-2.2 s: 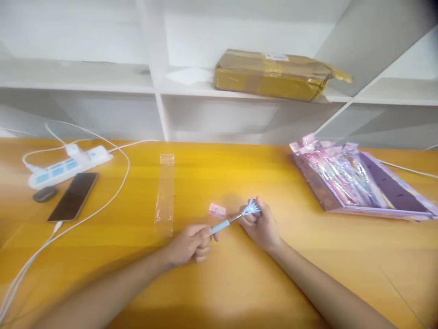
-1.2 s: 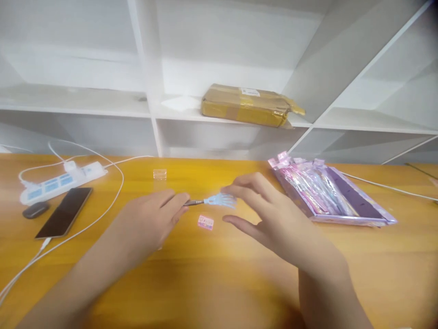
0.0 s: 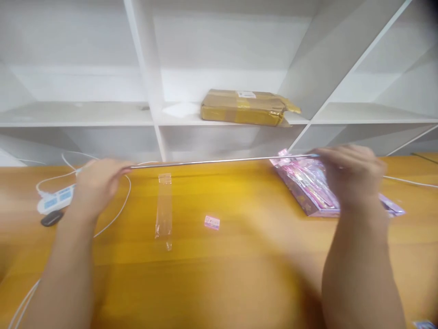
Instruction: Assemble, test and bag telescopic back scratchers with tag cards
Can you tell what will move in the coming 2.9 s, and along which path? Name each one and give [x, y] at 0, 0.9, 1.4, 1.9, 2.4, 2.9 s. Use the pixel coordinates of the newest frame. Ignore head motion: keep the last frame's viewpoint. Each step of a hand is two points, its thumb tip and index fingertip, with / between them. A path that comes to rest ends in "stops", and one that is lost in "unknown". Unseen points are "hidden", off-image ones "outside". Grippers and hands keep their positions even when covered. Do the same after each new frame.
blue telescopic back scratcher: [219, 162] [236, 163] [250, 161] [234, 162] [216, 170] [204, 193]
left hand: [131, 171]/[139, 169] [148, 174]/[128, 184] [142, 175]/[129, 181] [112, 179]/[98, 189] [158, 184]/[158, 181] [188, 194]/[189, 191]
right hand: [313, 157]/[302, 159] [342, 159]/[336, 152] unknown

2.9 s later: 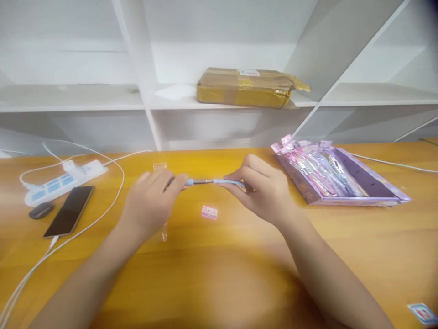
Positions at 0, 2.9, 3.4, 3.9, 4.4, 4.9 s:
blue telescopic back scratcher: [198, 182] hidden [203, 132] [211, 138] [196, 163] [195, 163]

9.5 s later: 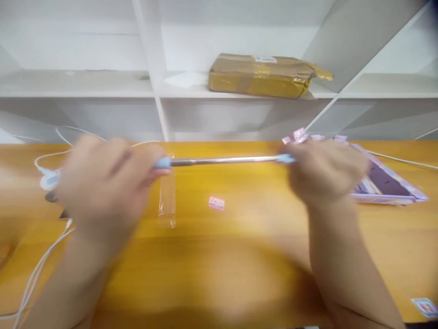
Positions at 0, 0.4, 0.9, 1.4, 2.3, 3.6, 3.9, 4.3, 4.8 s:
blue telescopic back scratcher: [216, 161] [206, 178] [233, 224] [248, 219] [234, 221] [228, 237] [228, 240] [226, 245] [217, 250]
clear plastic sleeve bag: [168, 191] [168, 191] [168, 191] [173, 187] [155, 237] [148, 254] [149, 253] [149, 253] [156, 252]
left hand: [159, 167]/[157, 162] [195, 188]/[194, 188] [233, 245]/[231, 253] [157, 217]/[174, 197] [192, 237]/[185, 230] [188, 231]/[184, 242] [191, 238]/[187, 249] [193, 240]/[191, 251] [199, 254]/[193, 255]
right hand: [298, 152]/[286, 151] [230, 172]/[237, 174] [223, 227]/[211, 222] [234, 220]/[231, 211] [227, 219]/[221, 222] [227, 238]/[225, 238] [226, 241]/[224, 241] [223, 245]/[222, 246] [214, 251]/[213, 249]

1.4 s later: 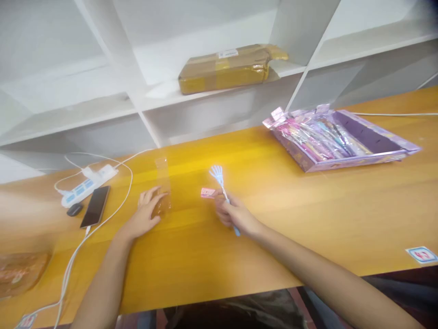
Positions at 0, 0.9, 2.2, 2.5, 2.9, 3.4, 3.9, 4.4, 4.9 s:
blue telescopic back scratcher: [228, 201] [217, 205] [215, 220] [216, 223] [215, 227] [208, 233] [200, 221] [179, 220] [180, 227]
clear plastic sleeve bag: [163, 186] [150, 228] [144, 241] [145, 240] [145, 241] [151, 240] [150, 234] stops
left hand: [156, 215]/[168, 196] [186, 226]/[180, 222] [181, 221]/[179, 231] [183, 226]/[183, 237] [186, 228]/[187, 238] [192, 239]/[189, 241] [185, 224]/[184, 227] [177, 217]/[178, 220] [183, 223]/[182, 225]
right hand: [214, 204]/[215, 198] [209, 204]/[208, 209] [213, 221]/[215, 222] [213, 223]/[215, 225] [211, 228]/[213, 229] [204, 234]/[206, 233] [210, 213]/[218, 217] [212, 210]/[211, 211] [207, 222]/[206, 223]

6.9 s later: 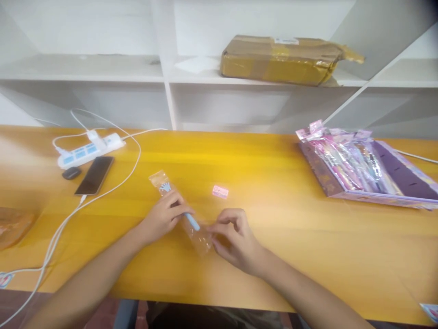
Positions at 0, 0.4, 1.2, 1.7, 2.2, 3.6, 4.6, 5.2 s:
blue telescopic back scratcher: [182, 208] [192, 199] [196, 198] [199, 201] [201, 199] [200, 200] [203, 210] [202, 212]
clear plastic sleeve bag: [181, 210] [189, 199] [193, 195] [197, 198] [198, 196] [198, 196] [201, 207] [200, 210]
left hand: [184, 209]/[194, 213] [187, 205]/[182, 183] [202, 228]/[196, 228] [200, 225]/[195, 230] [199, 221]/[195, 224] [201, 222]/[187, 218] [205, 233]/[200, 243] [204, 236]/[205, 247]
right hand: [217, 238]/[209, 230] [213, 231]/[209, 231] [210, 224]/[211, 216] [208, 233]/[211, 205] [207, 233]/[209, 207] [207, 222]/[212, 220] [206, 233]/[202, 251] [205, 243]/[204, 250]

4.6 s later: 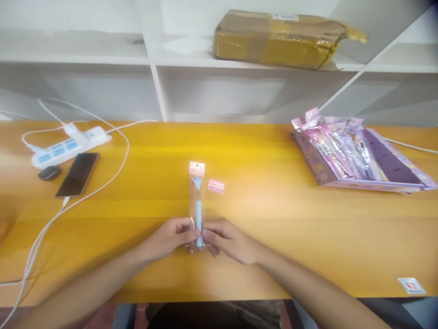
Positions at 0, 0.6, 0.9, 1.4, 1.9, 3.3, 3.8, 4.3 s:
blue telescopic back scratcher: [198, 208] [198, 210] [198, 213] [196, 219] [191, 228] [186, 227] stops
clear plastic sleeve bag: [197, 205] [196, 208] [195, 210] [193, 215] [189, 224] [188, 230] stops
small pink tag card: [216, 186] [216, 186] [216, 186] [216, 186] [216, 186] [219, 184] [200, 173] [190, 189]
left hand: [202, 232]/[197, 242] [201, 236]/[202, 246] [203, 240]/[209, 253] [203, 253]/[212, 271] [170, 190]/[169, 175] [187, 174]/[187, 176] [182, 172]/[187, 179] [185, 178]/[191, 174]
right hand: [203, 233]/[199, 251] [203, 244]/[202, 249] [202, 238]/[202, 253] [207, 243]/[213, 264] [198, 269]/[203, 271] [213, 187]/[222, 185] [197, 175]/[201, 175] [194, 190]/[189, 191]

